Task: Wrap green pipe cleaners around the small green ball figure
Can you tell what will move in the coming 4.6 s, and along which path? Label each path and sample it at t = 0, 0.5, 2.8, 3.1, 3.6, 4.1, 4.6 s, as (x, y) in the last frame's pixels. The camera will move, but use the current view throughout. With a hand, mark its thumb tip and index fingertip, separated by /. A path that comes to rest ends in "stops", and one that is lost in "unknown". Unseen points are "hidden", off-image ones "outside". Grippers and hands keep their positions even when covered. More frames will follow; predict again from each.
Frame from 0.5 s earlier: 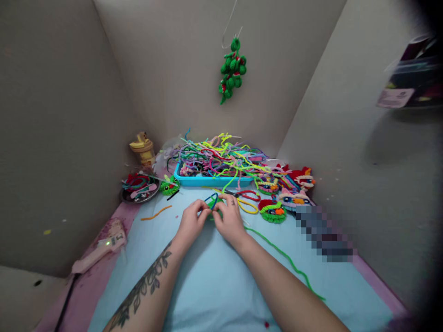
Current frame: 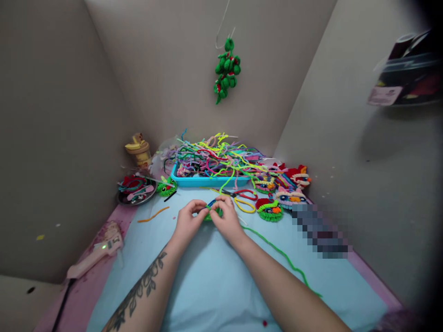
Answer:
round green pipe cleaner figure with blue band: (210, 211) (210, 211) (207, 211) (206, 214) (205, 215) (209, 200) (209, 199)
left hand: (209, 210)/(206, 206) (208, 209)/(206, 205) (198, 203)/(203, 195) (203, 217)/(204, 198) (197, 215)/(201, 198) (203, 207)/(198, 192) (208, 210)/(201, 203)
right hand: (213, 211)/(212, 212) (213, 209)/(212, 211) (216, 206)/(218, 208) (214, 210)/(215, 212) (212, 214)/(212, 215) (218, 205)/(219, 202) (213, 205)/(215, 207)

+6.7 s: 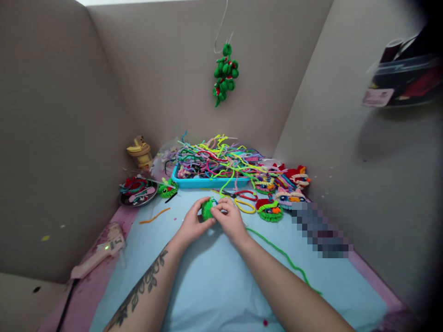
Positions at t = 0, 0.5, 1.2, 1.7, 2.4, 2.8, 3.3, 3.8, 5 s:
left hand: (215, 220)/(211, 200) (214, 223)/(210, 210) (211, 217)/(207, 204) (212, 219)/(208, 203) (205, 206)/(206, 205) (208, 212)/(210, 202) (213, 216)/(211, 203) (206, 210)/(203, 202) (214, 218)/(210, 209)
right hand: (212, 209)/(213, 214) (219, 208)/(210, 205) (217, 208)/(215, 207) (215, 207)/(218, 204) (211, 214)/(208, 197) (216, 207)/(211, 200) (221, 204)/(219, 206) (220, 204)/(218, 200) (216, 210)/(218, 199)

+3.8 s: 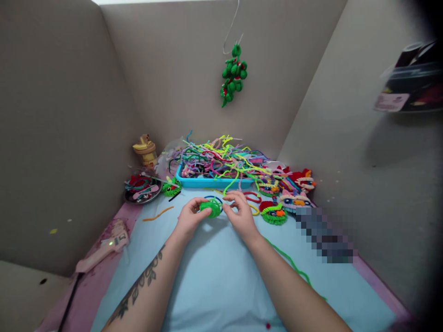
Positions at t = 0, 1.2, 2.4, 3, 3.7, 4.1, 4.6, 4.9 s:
round green pipe cleaner figure with blue band: (211, 207) (215, 214) (212, 214) (209, 207) (213, 214) (215, 220) stops
left hand: (211, 210)/(207, 202) (218, 218)/(214, 209) (216, 219)/(215, 213) (213, 210)/(207, 204) (212, 209)/(211, 204) (213, 215)/(211, 208) (217, 215)/(213, 210) (218, 220)/(214, 211)
right hand: (225, 205)/(223, 201) (221, 210)/(222, 200) (219, 214)/(222, 204) (222, 207)/(224, 198) (220, 208)/(217, 200) (217, 215)/(216, 210) (219, 207)/(219, 211) (220, 210)/(220, 215)

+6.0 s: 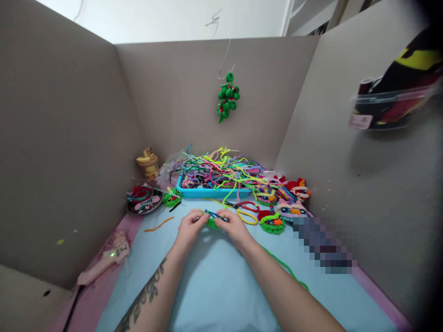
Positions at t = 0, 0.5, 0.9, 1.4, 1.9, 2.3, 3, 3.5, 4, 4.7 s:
left hand: (208, 216)/(208, 221) (204, 217)/(204, 221) (207, 215)/(206, 212) (201, 212)/(205, 210) (205, 214)/(201, 211) (212, 224)/(210, 220) (214, 227)/(213, 223) (214, 230)/(210, 220) (217, 231)/(217, 212) (213, 229)/(206, 204)
right hand: (214, 220)/(216, 223) (212, 221)/(216, 225) (217, 215)/(216, 218) (227, 209)/(220, 210) (220, 215)/(222, 206) (219, 217)/(219, 219) (217, 221)/(221, 220) (217, 225)/(221, 218) (220, 224)/(223, 217) (217, 230)/(214, 228)

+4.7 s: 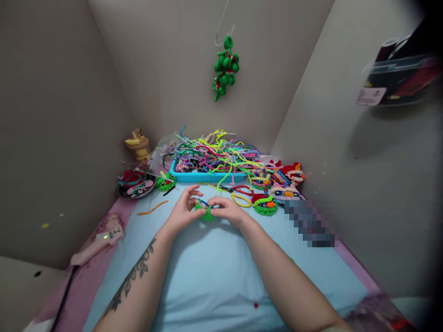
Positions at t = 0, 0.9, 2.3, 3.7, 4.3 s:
round green pipe cleaner figure with blue band: (205, 211) (205, 214) (201, 199) stops
left hand: (206, 211)/(200, 188) (207, 212)/(202, 194) (198, 198)/(196, 189) (201, 201)/(201, 191) (201, 197)/(201, 191)
right hand: (210, 212)/(207, 211) (208, 211)/(210, 215) (212, 198)/(210, 198) (213, 199)/(217, 192) (210, 202)/(215, 191)

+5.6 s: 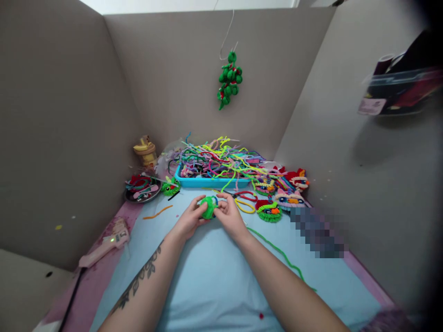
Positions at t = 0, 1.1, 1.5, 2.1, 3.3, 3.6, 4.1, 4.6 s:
left hand: (207, 204)/(207, 197) (211, 210)/(202, 191) (209, 209)/(199, 190) (213, 215)/(204, 189) (211, 213)/(206, 192) (211, 214)/(208, 194) (212, 215)/(211, 195) (211, 216)/(207, 192)
right hand: (214, 209)/(218, 197) (216, 207)/(221, 196) (215, 208)/(217, 204) (216, 205)/(217, 200) (216, 205)/(215, 207) (215, 207)/(215, 208) (215, 206)/(217, 210) (215, 205)/(214, 208)

